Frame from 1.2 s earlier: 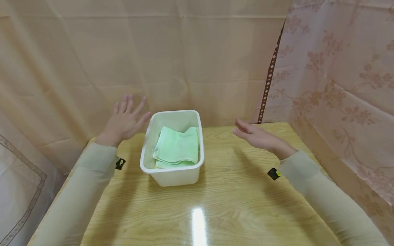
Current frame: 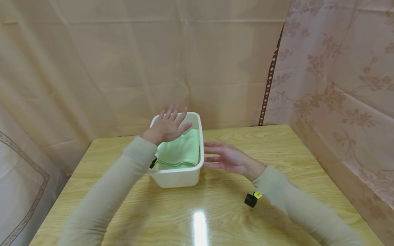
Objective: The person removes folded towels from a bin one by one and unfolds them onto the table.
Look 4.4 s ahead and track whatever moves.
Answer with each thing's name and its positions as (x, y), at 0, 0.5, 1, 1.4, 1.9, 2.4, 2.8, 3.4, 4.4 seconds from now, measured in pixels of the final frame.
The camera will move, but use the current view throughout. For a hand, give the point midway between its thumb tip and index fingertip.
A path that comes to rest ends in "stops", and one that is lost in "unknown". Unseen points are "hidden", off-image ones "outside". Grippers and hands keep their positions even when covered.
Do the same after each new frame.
left hand: (189, 116) (191, 124) (193, 134) (192, 137) (191, 143) (191, 141) (191, 142) (189, 143) (188, 137)
right hand: (204, 147) (202, 150) (201, 152) stops

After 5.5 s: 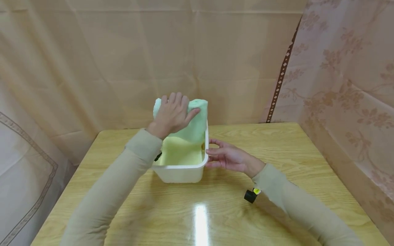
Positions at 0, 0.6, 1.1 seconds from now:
light green towel: (183, 120) (181, 113) (190, 103)
left hand: (190, 110) (190, 101) (200, 88)
right hand: (206, 147) (205, 145) (218, 117)

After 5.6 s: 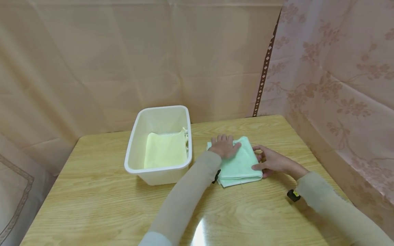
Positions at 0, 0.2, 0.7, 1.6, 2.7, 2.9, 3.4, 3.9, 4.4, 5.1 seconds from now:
left hand: (236, 142) (236, 142) (234, 140) (231, 141) (226, 149) (223, 154) (215, 156) (211, 167) stops
right hand: (251, 157) (252, 157) (252, 156) (251, 156) (241, 134) (231, 133) (218, 136) (214, 142) (214, 145) (214, 141)

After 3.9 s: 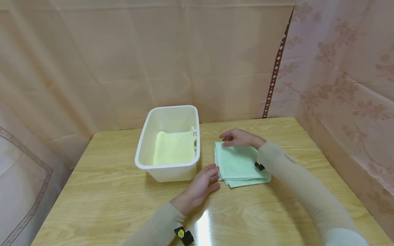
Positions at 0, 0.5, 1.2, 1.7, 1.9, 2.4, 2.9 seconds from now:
left hand: (218, 166) (217, 169) (218, 168) (221, 164) (224, 165) (230, 168) (239, 161)
right hand: (222, 142) (222, 145) (222, 141) (223, 140) (223, 139) (224, 137) (234, 129)

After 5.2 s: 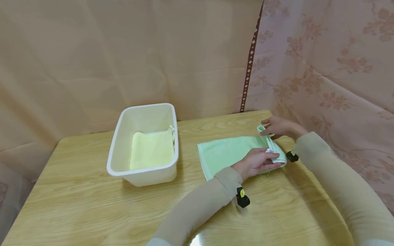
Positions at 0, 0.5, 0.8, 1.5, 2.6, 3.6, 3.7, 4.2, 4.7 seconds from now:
left hand: (277, 152) (273, 151) (258, 152) (227, 170) (222, 173) (221, 169) (222, 171) (225, 172) (222, 167)
right hand: (260, 129) (272, 126) (273, 126) (266, 142) (276, 159) (275, 158) (275, 157) (274, 151) (273, 149)

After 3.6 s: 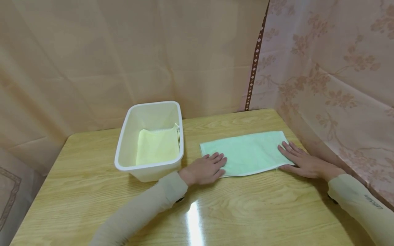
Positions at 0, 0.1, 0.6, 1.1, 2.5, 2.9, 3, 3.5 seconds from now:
left hand: (226, 166) (228, 168) (230, 169) (227, 164) (226, 160) (225, 168) (226, 171) (230, 152)
right hand: (280, 156) (280, 155) (279, 149) (278, 147) (279, 146) (279, 151) (280, 153) (290, 136)

